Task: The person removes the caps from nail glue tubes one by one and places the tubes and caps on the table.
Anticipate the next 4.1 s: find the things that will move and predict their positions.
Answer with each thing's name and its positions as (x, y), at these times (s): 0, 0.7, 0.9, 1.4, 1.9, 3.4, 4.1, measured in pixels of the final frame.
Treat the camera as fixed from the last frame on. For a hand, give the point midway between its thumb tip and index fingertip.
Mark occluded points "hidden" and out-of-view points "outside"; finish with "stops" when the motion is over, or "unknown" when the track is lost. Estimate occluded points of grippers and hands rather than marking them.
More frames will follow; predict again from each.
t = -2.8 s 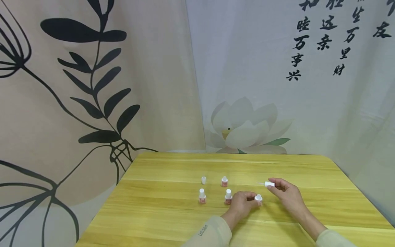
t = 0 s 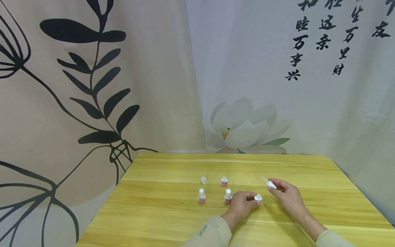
white nail glue brush cap: (272, 185) (271, 185) (271, 185) (271, 184) (270, 185) (275, 195) (275, 202)
right hand: (265, 183) (264, 183) (264, 183) (264, 183) (264, 184) (269, 196) (269, 203)

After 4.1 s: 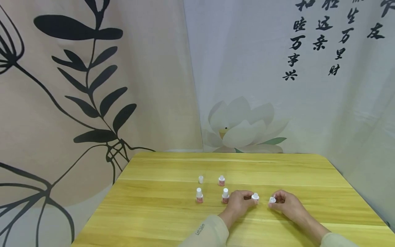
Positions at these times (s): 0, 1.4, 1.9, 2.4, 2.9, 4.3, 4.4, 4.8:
left hand: (253, 200) (253, 200) (253, 199) (256, 189) (232, 170) (222, 195) stops
right hand: (266, 202) (266, 202) (270, 194) (274, 177) (263, 170) (228, 184) (227, 185) (224, 186)

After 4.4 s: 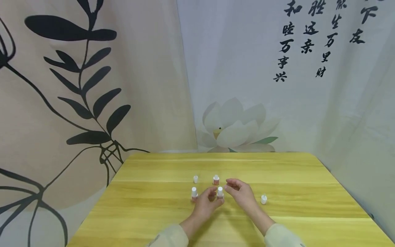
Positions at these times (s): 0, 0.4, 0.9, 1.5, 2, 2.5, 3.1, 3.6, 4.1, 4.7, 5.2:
right hand: (221, 184) (218, 185) (215, 188) stops

